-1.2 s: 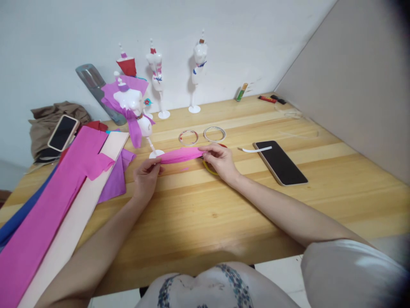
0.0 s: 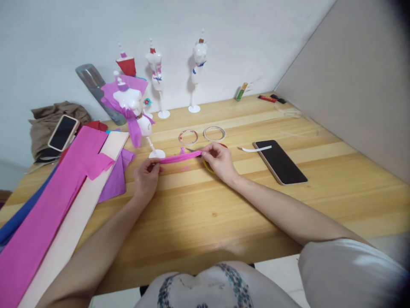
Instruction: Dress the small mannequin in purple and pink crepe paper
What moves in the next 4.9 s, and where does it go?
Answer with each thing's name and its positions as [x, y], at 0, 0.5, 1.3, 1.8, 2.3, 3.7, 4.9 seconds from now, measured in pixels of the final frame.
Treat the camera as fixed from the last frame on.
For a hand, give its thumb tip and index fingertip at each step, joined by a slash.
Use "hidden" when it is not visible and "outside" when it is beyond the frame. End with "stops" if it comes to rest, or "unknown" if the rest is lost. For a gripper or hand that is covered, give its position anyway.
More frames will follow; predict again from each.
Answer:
right hand: [202, 153]/[202, 154] [202, 154]/[207, 154] [202, 154]/[206, 153] [203, 154]/[208, 154] [203, 154]/[206, 153] [204, 155]/[203, 154] [197, 160]/[189, 155]

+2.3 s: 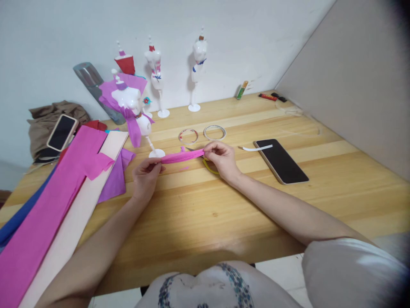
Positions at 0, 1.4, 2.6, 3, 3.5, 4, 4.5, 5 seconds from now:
small pleated pink crepe paper piece: [182, 157] [183, 158] [182, 162] [180, 163] [179, 163] [179, 163] [182, 169] [182, 176]
left hand: [162, 163]/[161, 160] [162, 164]/[162, 160] [164, 166]/[168, 161] [164, 165]/[165, 165] [165, 163]/[159, 162] [166, 163]/[160, 162] [185, 179]/[186, 161] [186, 180]/[182, 167]
right hand: [203, 153]/[206, 152] [204, 154]/[203, 153] [197, 160]/[189, 155] [198, 162]/[196, 165] [198, 163]/[196, 166] [196, 163]/[193, 165] [195, 164]/[192, 167] [190, 174]/[185, 177]

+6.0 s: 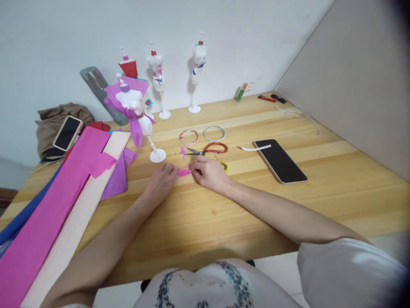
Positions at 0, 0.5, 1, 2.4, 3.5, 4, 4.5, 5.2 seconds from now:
small pleated pink crepe paper piece: [181, 173] [181, 172] [181, 173] [181, 168] [177, 163] [188, 149] [170, 126] [160, 124]
left hand: [175, 174]/[175, 176] [173, 175]/[175, 178] [177, 178]/[175, 174] [168, 166]/[168, 167] [161, 159]/[164, 168] [173, 163]/[175, 162] [112, 142]/[116, 138] [73, 120]/[67, 111]
right hand: [194, 170]/[191, 171] [195, 169]/[191, 171] [195, 169]/[191, 171] [186, 174]/[185, 160] [191, 165]/[191, 166] [188, 156]/[188, 157] [165, 139]/[168, 142] [155, 138]/[162, 142]

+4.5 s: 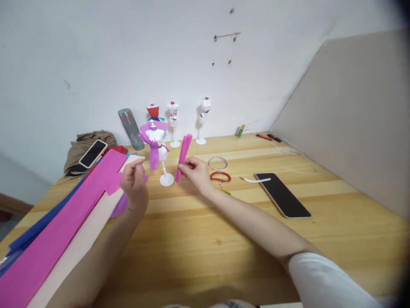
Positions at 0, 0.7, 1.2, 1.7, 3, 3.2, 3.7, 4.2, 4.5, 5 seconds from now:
small pleated pink crepe paper piece: [183, 155] [176, 153] [196, 178] [199, 186] [192, 174] [196, 176] [199, 179] [200, 179] [202, 179] [198, 180]
left hand: [138, 163]/[140, 160] [119, 146]/[117, 140] [191, 173]/[194, 181] [205, 189]/[207, 188] [197, 183]/[193, 187] [199, 187]/[196, 191] [203, 187]/[199, 194] [190, 186]/[194, 180] [191, 186]/[194, 175] [193, 188]/[196, 177]
right hand: [178, 165]/[180, 167] [171, 163]/[176, 167] [196, 187]/[192, 190] [202, 197]/[197, 197] [199, 182]/[197, 177] [196, 185]/[197, 183] [197, 179]/[199, 183] [193, 185]/[195, 180] [195, 183]/[198, 182] [197, 180]/[199, 182]

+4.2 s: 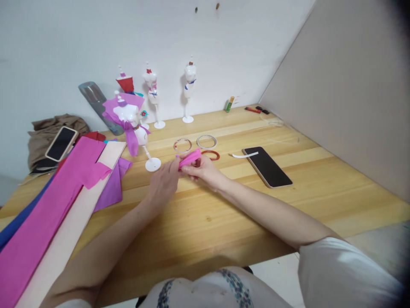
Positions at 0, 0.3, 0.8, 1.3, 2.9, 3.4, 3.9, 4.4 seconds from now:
small pleated pink crepe paper piece: [186, 161] [189, 161] [185, 162] [179, 178] [179, 182] [173, 181] [176, 179] [179, 180]
left hand: [177, 170]/[180, 162] [177, 170]/[181, 158] [180, 172]/[183, 159] [168, 183]/[174, 177] [165, 189]/[166, 194] [188, 208]/[188, 212] [176, 190]/[175, 190] [173, 188]/[173, 191]
right hand: [178, 170]/[180, 163] [180, 167]/[185, 165] [183, 163]/[186, 164] [190, 165]/[185, 163] [190, 177]/[194, 180] [191, 167]/[186, 170] [190, 156]/[189, 157] [189, 163]/[184, 165]

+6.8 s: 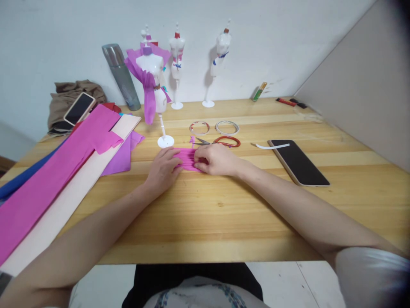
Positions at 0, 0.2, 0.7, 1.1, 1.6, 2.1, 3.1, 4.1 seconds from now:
left hand: [179, 165]/[181, 166] [180, 165]/[181, 165] [178, 163]/[183, 160] [180, 163]/[185, 159] [179, 163]/[185, 158] [179, 161]/[186, 151] [180, 160]/[186, 159] [180, 162]/[187, 155]
right hand: [196, 164]/[197, 166] [196, 162]/[197, 164] [195, 155]/[192, 154] [197, 151]/[188, 147] [196, 153]/[187, 151] [196, 153]/[187, 156] [191, 161]/[189, 158] [191, 167]/[191, 163]

